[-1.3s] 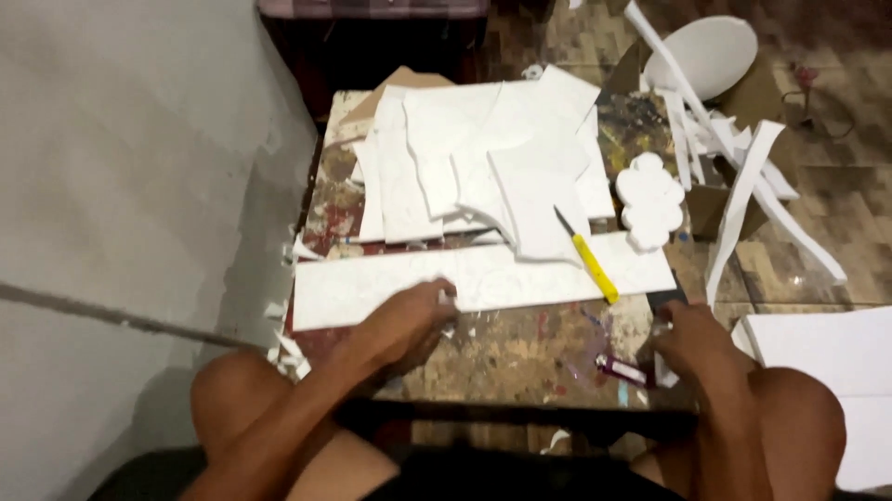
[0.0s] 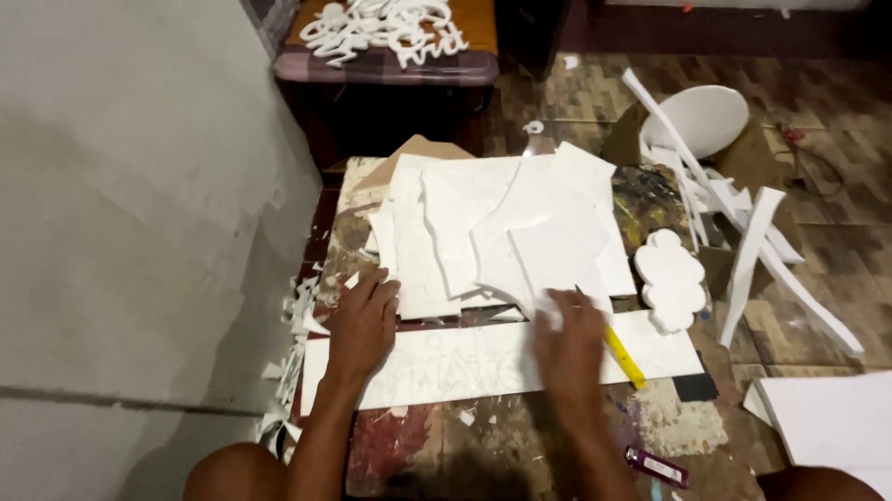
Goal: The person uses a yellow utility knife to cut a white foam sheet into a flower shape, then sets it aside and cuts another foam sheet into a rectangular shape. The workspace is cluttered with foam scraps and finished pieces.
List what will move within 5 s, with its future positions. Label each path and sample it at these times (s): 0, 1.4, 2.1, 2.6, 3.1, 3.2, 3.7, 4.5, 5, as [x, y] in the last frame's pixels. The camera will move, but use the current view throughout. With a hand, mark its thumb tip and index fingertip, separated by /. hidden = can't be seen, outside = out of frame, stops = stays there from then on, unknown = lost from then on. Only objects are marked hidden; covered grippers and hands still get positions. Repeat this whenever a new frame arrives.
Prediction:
yellow utility knife: [615, 345] [595, 318] [617, 305] [600, 353] [597, 344] [585, 342] [532, 342] [517, 303] [480, 301]
white foam piece with curved edge: [557, 264] [557, 264] [557, 264] [528, 311] [469, 321] [469, 323] [471, 340] [451, 343] [445, 341]
left hand: [393, 300]/[396, 284] [413, 288]/[390, 267] [472, 330]/[473, 317] [480, 328]/[472, 293] [454, 317]/[444, 287] [456, 319]/[446, 292] [463, 326]/[459, 303] [451, 318]/[442, 307] [446, 317]/[433, 304]
right hand: [544, 316]/[547, 293] [589, 349]/[596, 310] [583, 312]/[616, 303] [562, 360]/[556, 349] [587, 361]/[582, 338] [577, 360]/[586, 335] [542, 356]/[526, 345] [533, 324]/[530, 301] [508, 319]/[491, 293]

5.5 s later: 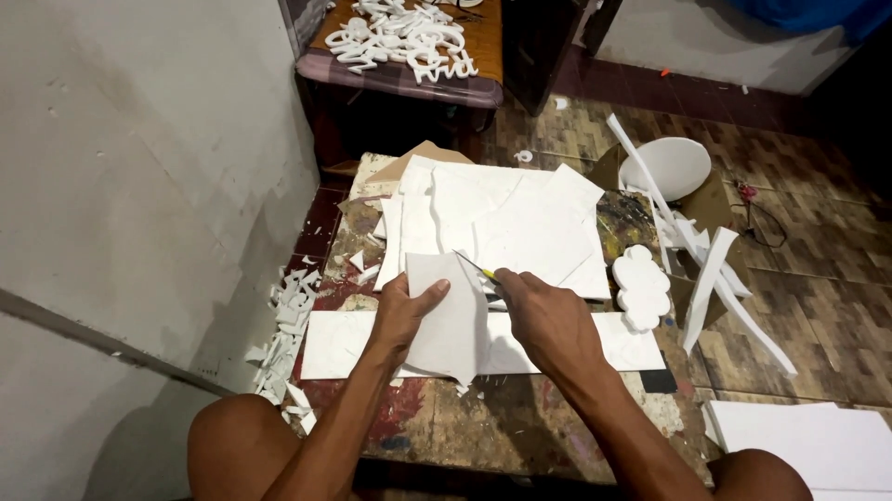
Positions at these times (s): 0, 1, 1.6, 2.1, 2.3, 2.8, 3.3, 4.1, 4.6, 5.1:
yellow utility knife: [486, 274] [481, 274] [489, 285] [491, 287] [510, 278] [500, 290] [500, 292] [497, 292] [492, 288] [485, 281]
left hand: [451, 282]/[442, 281] [460, 281]/[447, 287] [461, 281]/[446, 290] [469, 287]/[452, 293] [457, 280]/[441, 284] [456, 276]/[440, 283] [458, 276]/[440, 284] [460, 277]/[442, 287] [459, 277]/[442, 284] [466, 288]/[443, 281]
right hand: [512, 296]/[499, 284] [511, 297]/[494, 288] [515, 310]/[500, 307] [513, 322]/[505, 317] [541, 304]/[523, 293] [528, 312]/[508, 299] [531, 314]/[509, 301] [532, 306]/[506, 293] [528, 302]/[509, 294] [516, 297]/[499, 287]

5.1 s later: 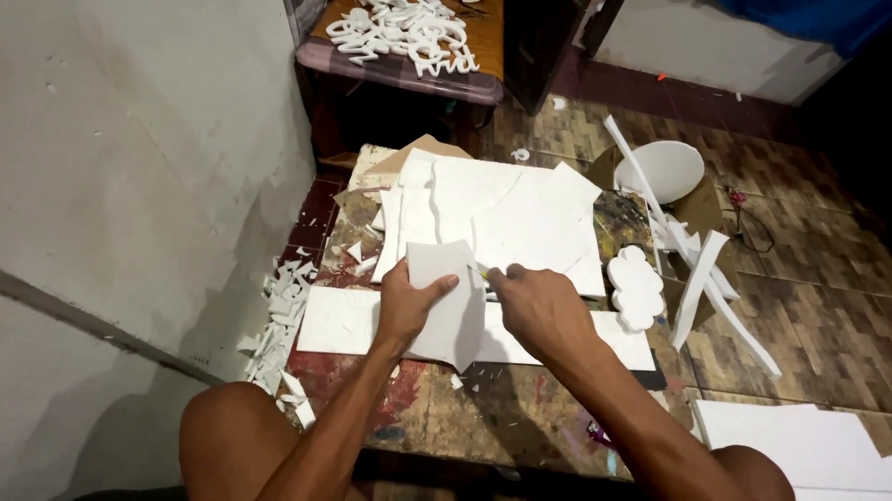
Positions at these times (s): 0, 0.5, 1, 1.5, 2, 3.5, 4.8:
yellow utility knife: [484, 274] [484, 280] [486, 277] [488, 289] [495, 299] [488, 305] [501, 309]
right hand: [514, 291]/[497, 281] [513, 300]/[500, 293] [515, 299]/[501, 292] [513, 307]/[504, 309] [514, 332]/[507, 329] [500, 315]/[501, 312] [523, 331]/[510, 319]

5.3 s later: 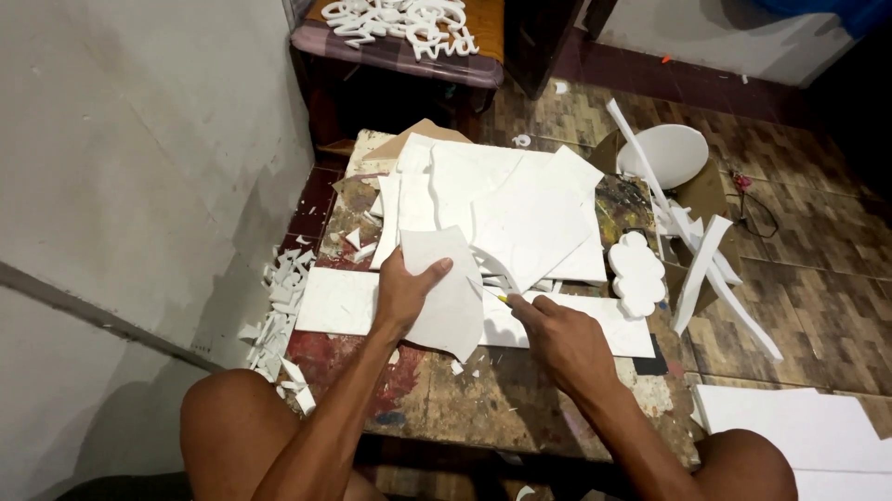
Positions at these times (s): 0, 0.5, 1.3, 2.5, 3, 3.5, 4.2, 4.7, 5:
yellow utility knife: [502, 298] [493, 292] [500, 293] [495, 307] [495, 315] [491, 315] [494, 316] [524, 309] [503, 321]
left hand: [456, 262]/[435, 256] [461, 270]/[438, 261] [468, 289]/[444, 284] [465, 287]/[439, 287] [472, 288]/[446, 287] [476, 288]/[450, 287] [477, 287]/[450, 288] [454, 278]/[437, 264] [455, 281]/[436, 265]
right hand: [528, 316]/[510, 308] [517, 307]/[501, 305] [526, 309]/[512, 307] [512, 336]/[507, 335] [502, 332]/[501, 336] [498, 325]/[497, 325] [502, 329]/[500, 327] [537, 331]/[533, 316] [529, 359]/[510, 319]

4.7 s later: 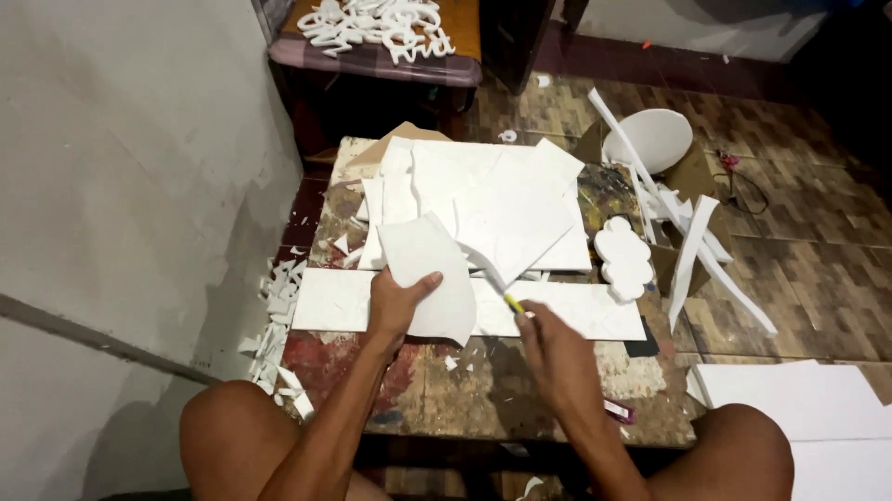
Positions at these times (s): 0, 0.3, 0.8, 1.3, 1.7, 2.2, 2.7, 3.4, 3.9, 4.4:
yellow utility knife: [510, 301] [492, 314] [489, 318] [488, 318] [488, 318] [487, 318] [476, 314] [482, 313] [484, 316] [482, 287]
white foam piece with curved edge: [429, 278] [431, 282] [429, 281] [429, 281] [430, 281] [430, 280] [433, 283] [428, 269] [426, 266] [423, 257]
right hand: [523, 321]/[519, 307] [520, 349]/[498, 312] [518, 350]/[497, 314] [512, 352]/[497, 317] [519, 351]/[495, 316] [516, 345]/[494, 314] [499, 330]/[483, 330] [500, 335]/[496, 333] [496, 338]/[500, 349] [489, 316]/[487, 304]

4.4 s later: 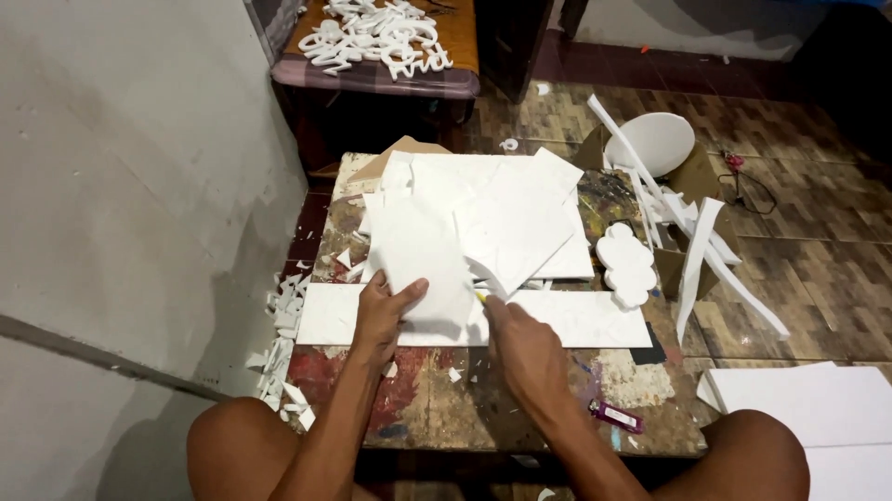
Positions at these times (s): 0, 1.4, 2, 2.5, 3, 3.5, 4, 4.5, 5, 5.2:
yellow utility knife: [481, 296] [510, 284] [482, 278] [449, 289] [500, 268] [482, 308] [484, 309] [479, 313] stops
white foam piece with curved edge: [422, 269] [441, 260] [409, 281] [397, 281] [413, 282] stops
left hand: [433, 278]/[411, 268] [447, 288]/[440, 282] [419, 288]/[415, 277] [425, 289]/[423, 289] [420, 278]/[406, 259] stops
right hand: [489, 326]/[487, 313] [490, 294]/[508, 283] [486, 304]/[483, 284] [454, 310]/[449, 304] [508, 299]/[508, 286] [493, 334]/[492, 310] [495, 333]/[492, 313] [496, 339]/[487, 314] [490, 352]/[486, 318] [494, 319]/[486, 350]

